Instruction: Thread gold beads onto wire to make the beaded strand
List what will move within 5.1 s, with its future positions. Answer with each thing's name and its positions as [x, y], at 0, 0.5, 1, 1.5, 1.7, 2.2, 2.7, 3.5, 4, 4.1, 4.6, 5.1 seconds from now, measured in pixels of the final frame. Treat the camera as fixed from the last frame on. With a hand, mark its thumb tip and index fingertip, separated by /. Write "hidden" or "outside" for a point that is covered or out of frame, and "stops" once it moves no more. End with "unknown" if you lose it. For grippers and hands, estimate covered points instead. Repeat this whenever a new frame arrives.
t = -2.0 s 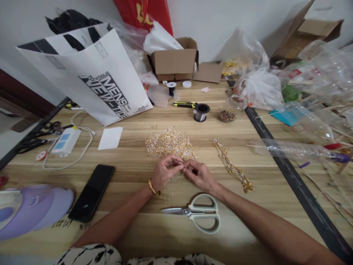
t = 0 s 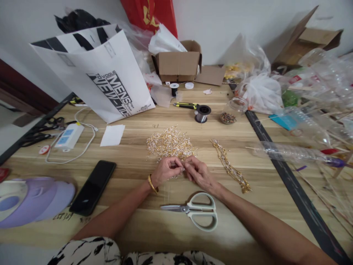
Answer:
right hand: [186, 165]/[184, 168] [186, 165]/[184, 169] [187, 163]/[186, 167] [189, 162]/[186, 161] [188, 163]/[186, 161] [188, 164]/[185, 163] [190, 163]/[186, 162] [191, 167]/[188, 163] [186, 167]/[182, 165] [186, 167]/[183, 167] stops

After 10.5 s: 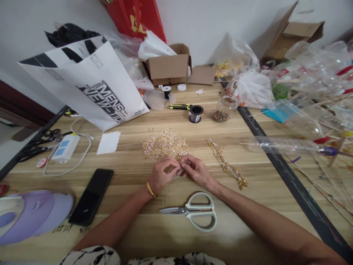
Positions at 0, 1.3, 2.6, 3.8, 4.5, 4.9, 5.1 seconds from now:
right hand: [180, 164]/[181, 166] [184, 159]/[186, 161] [182, 168]/[178, 167] [186, 165]/[183, 157] [182, 168]/[179, 169] stops

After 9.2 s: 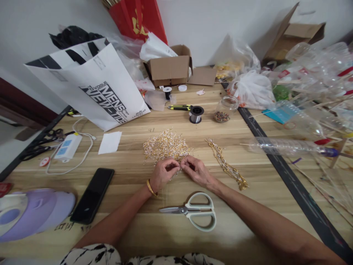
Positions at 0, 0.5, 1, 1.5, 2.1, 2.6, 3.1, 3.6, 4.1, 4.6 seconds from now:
left hand: [180, 168]/[179, 169] [181, 167]/[181, 169] [181, 168]/[181, 169] [180, 167]/[181, 170] [181, 165]/[178, 166] [176, 160]/[174, 163] [178, 162]/[173, 164] [176, 162]/[173, 165] [176, 164]/[174, 165] [178, 166]/[176, 167]

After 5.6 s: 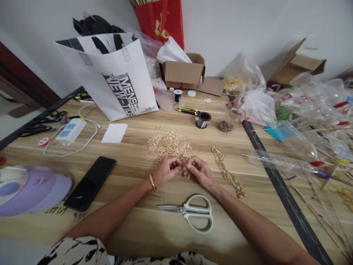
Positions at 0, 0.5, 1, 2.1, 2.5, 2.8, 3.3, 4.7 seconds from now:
thin wire with gold beads: [180, 170] [181, 170] [182, 166] [183, 168] [183, 171] [180, 171] [174, 173] [172, 173]
left hand: [183, 168]/[183, 170] [182, 171]/[182, 171] [185, 168]/[184, 158] [184, 172]/[186, 161] [187, 170]/[186, 169] [186, 168]/[183, 169] [183, 170]/[180, 170] [182, 165]/[179, 167]
right hand: [188, 166]/[188, 168] [188, 165]/[189, 169] [187, 164]/[186, 162] [188, 165]/[188, 168] [191, 162]/[191, 166] [192, 161]/[191, 165] [193, 157]/[191, 159] unknown

